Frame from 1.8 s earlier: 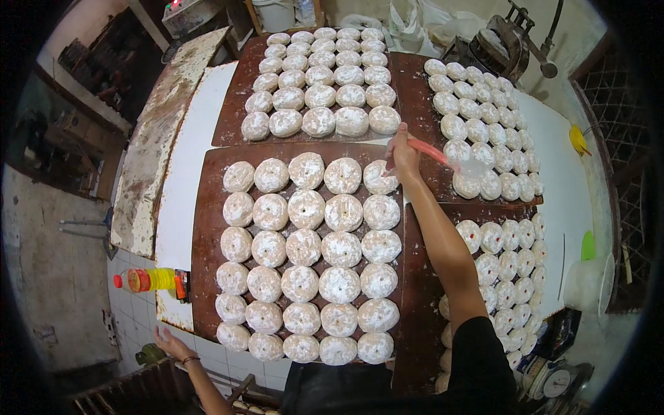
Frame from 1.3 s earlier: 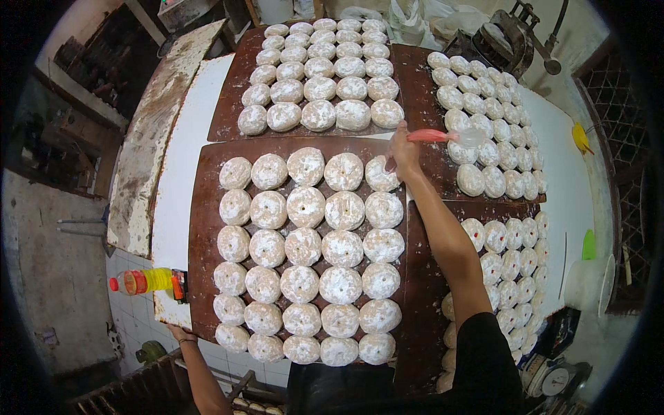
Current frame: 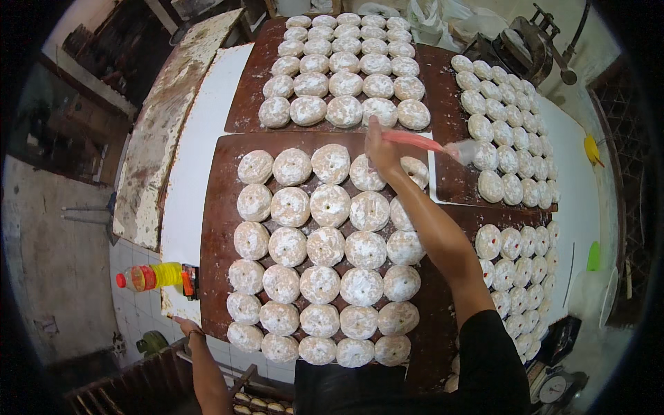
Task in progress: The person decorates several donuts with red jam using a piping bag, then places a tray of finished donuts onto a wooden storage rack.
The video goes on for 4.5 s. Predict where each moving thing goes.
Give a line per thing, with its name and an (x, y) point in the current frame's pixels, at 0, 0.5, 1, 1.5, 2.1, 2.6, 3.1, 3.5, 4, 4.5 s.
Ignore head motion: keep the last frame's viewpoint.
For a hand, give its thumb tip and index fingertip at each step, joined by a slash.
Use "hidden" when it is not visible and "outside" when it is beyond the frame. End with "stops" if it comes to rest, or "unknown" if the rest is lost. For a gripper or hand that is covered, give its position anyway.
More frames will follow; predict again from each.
clear piping bag of red jam: (396, 138) (407, 133) (402, 132) (359, 138) (376, 129) (361, 158) (359, 171) (364, 165) (422, 174) (411, 189)
right hand: (370, 121)/(366, 144) (387, 117)/(385, 137) (385, 112)/(380, 136) (336, 122)/(338, 142) (360, 112)/(356, 133) (342, 142)/(339, 170) (332, 160)/(333, 183) (341, 151)/(346, 175) (408, 149)/(400, 175) (390, 168)/(388, 191)

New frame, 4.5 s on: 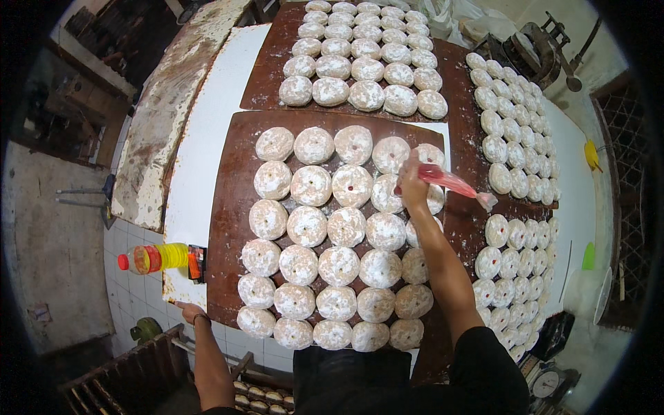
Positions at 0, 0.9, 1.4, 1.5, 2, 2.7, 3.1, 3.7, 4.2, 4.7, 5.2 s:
clear piping bag of red jam: (432, 174) (485, 174) (475, 179) (478, 179) (488, 186) (468, 219) (480, 220) (463, 252) (465, 263) (466, 270) (411, 259)
right hand: (413, 153)/(409, 175) (474, 149)/(465, 170) (463, 157)/(455, 176) (468, 157)/(460, 176) (482, 162)/(468, 182) (461, 196)/(451, 214) (477, 198)/(465, 216) (452, 234)/(441, 250) (459, 242)/(447, 256) (458, 248)/(443, 263) (380, 249)/(380, 259)

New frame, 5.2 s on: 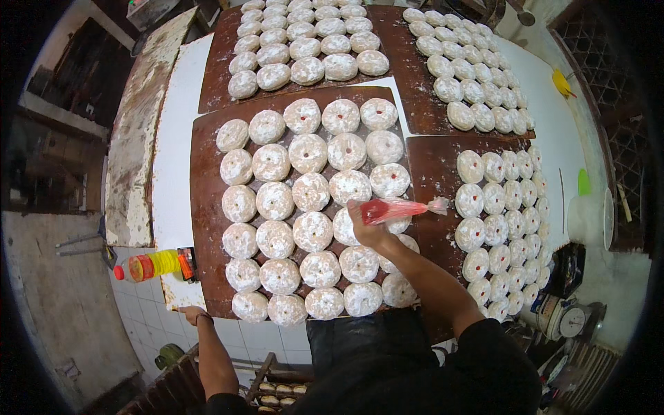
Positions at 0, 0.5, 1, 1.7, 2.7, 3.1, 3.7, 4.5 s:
clear piping bag of red jam: (380, 211) (393, 207) (401, 199) (389, 170) (352, 158) (314, 169) (333, 156) (326, 215)
right hand: (345, 207)/(350, 218) (368, 196)/(364, 211) (382, 181)/(375, 205) (365, 154)/(363, 176) (325, 146)/(322, 166) (282, 176)/(293, 185) (302, 152)/(306, 167) (294, 218)/(299, 225)

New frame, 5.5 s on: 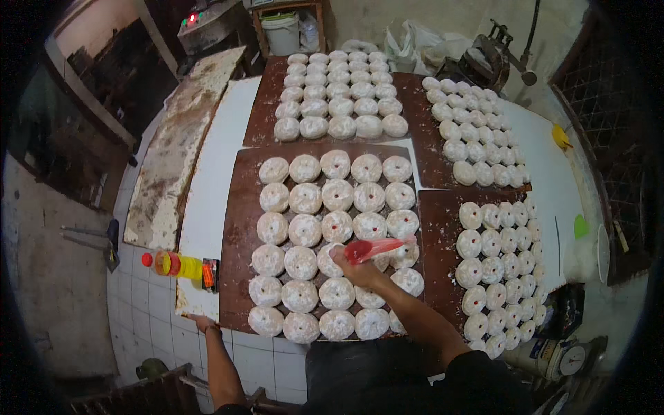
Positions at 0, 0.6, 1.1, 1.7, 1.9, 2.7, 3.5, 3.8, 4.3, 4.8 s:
clear piping bag of red jam: (364, 249) (259, 360) (241, 378) (213, 362) (229, 363) (232, 349) (320, 351) (410, 330) (454, 285) (444, 278)
left hand: (189, 313)/(205, 315) (257, 356)/(264, 337) (239, 381)/(243, 372) (202, 348)/(205, 341) (200, 329)/(208, 326) (206, 327)/(216, 336) (365, 365)/(349, 349) (262, 332)/(268, 308) (178, 310)/(188, 301) (180, 316)/(191, 316)
right hand: (333, 258)/(340, 263) (263, 381)/(275, 370) (244, 372)/(229, 365) (213, 366)/(212, 353) (228, 355)/(227, 351) (239, 349)/(238, 353) (267, 347)/(268, 342) (414, 310)/(390, 322) (461, 268)/(442, 281) (448, 262)/(431, 278)

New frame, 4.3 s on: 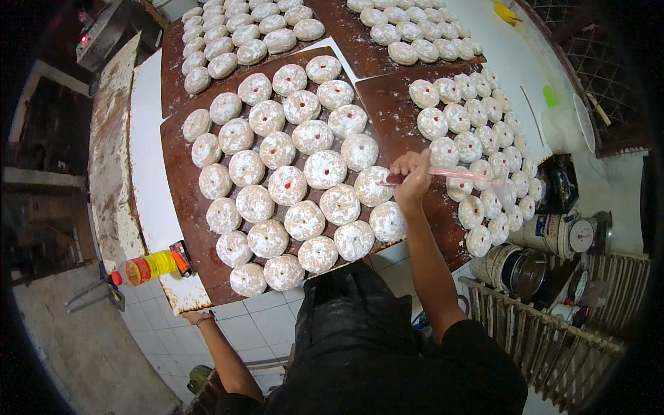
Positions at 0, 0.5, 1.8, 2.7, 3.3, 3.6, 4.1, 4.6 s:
clear piping bag of red jam: (430, 171) (415, 167) (428, 208) (441, 210) (365, 187) (375, 184) (380, 185) (388, 220)
left hand: (179, 310)/(183, 296) (180, 316)/(191, 309) (180, 315)/(191, 312) (179, 317)/(191, 314) (180, 313)/(192, 314) (181, 315)/(188, 317) (184, 311)/(184, 316) (183, 314)/(190, 317)
right hand: (430, 150)/(414, 171) (413, 147)/(400, 171) (426, 192)/(411, 213) (449, 190)/(427, 208) (348, 174)/(346, 195) (372, 164)/(364, 189) (379, 164)/(369, 189) (381, 203)/(372, 227)

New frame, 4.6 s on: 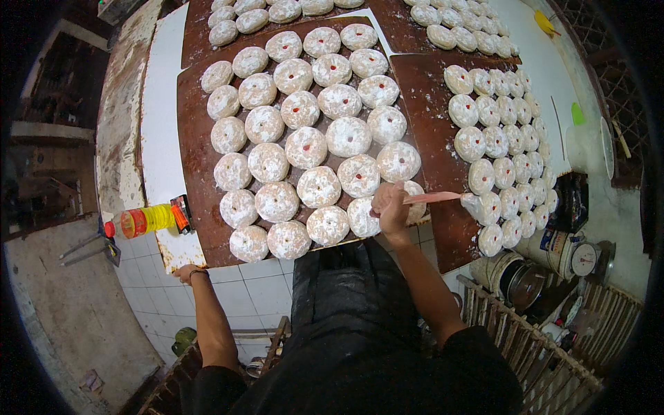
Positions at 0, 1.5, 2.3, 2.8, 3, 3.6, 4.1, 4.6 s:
clear piping bag of red jam: (408, 200) (343, 167) (360, 166) (353, 205) (363, 198) (356, 201) (305, 214) (317, 203)
right hand: (404, 181)/(389, 205) (316, 159)/(324, 178) (348, 146)/(344, 174) (330, 197)/(339, 214) (345, 185)/(347, 208) (341, 183)/(335, 210) (278, 214)/(290, 228) (299, 186)/(305, 213)

